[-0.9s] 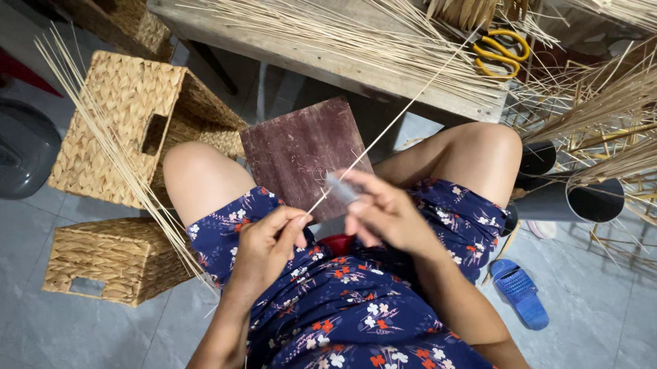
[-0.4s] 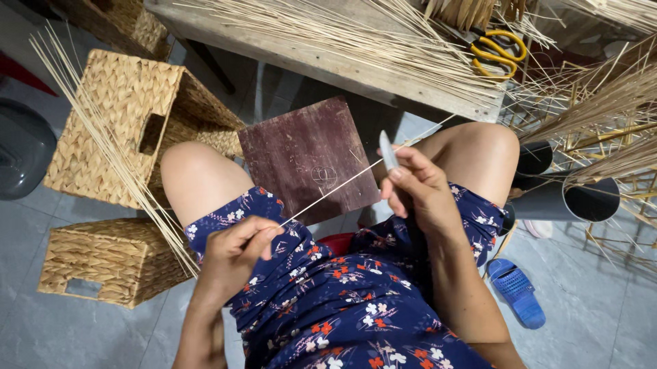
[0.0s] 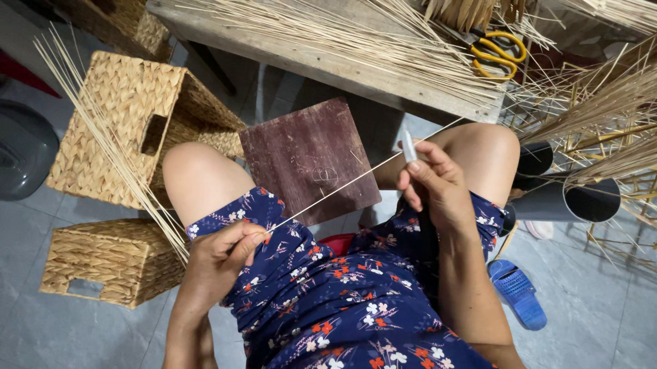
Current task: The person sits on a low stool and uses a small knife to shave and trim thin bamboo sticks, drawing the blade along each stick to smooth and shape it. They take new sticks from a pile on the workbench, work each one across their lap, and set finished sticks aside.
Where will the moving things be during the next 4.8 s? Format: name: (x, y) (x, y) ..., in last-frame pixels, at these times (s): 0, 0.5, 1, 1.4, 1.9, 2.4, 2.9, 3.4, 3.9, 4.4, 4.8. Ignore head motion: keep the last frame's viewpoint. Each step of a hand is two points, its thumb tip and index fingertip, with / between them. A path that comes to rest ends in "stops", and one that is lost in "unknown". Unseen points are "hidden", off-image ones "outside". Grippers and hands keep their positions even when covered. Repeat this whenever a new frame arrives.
small knife with dark handle: (412, 157) (442, 146) (454, 146) (349, 192) (333, 198) (431, 147) (449, 141) (413, 155) (457, 137) (366, 214) (333, 199)
thin bamboo stick: (337, 191) (324, 197) (314, 186) (320, 190) (314, 206) (318, 199) (312, 212) (343, 217) (319, 216) (175, 168) (264, 184)
left hand: (261, 235)/(267, 237) (239, 241)/(243, 239) (237, 239)/(243, 236) (271, 227)/(278, 228) (296, 219)/(301, 221) (253, 238)/(260, 238) (259, 246)/(264, 233) (327, 234)/(332, 230) (290, 242)/(297, 244) (147, 167)/(152, 163) (266, 187)/(271, 178)
right hand: (414, 162)/(408, 145) (442, 152)/(433, 137) (456, 150)/(447, 125) (355, 203)/(339, 175) (341, 207)/(326, 187) (433, 155)/(426, 137) (448, 150)/(443, 129) (414, 165)/(405, 143) (458, 145)/(449, 128) (375, 223)/(352, 217) (341, 211)/(326, 174)

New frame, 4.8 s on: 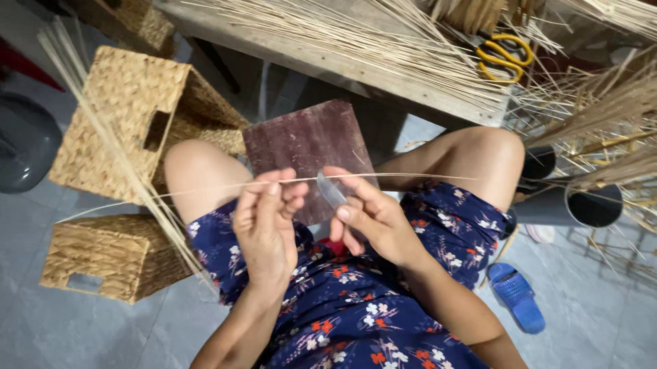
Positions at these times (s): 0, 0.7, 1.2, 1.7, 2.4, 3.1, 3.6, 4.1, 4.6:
small knife with dark handle: (336, 199) (342, 184) (343, 176) (463, 144) (324, 213) (441, 148) (359, 192) (370, 173) (458, 141)
thin bamboo stick: (267, 182) (344, 154) (359, 158) (241, 138) (321, 204) (310, 217) (318, 195) (333, 197) (272, 217)
left hand: (269, 185)/(275, 177) (270, 213)/(271, 199) unknown
right hand: (344, 210)/(329, 173) (351, 199)/(338, 172) (350, 189)/(335, 170) (466, 151)/(458, 134) (333, 220)/(317, 201) (442, 158)/(435, 145) (368, 203)/(357, 179) (373, 180)/(361, 167) (457, 147)/(450, 132)

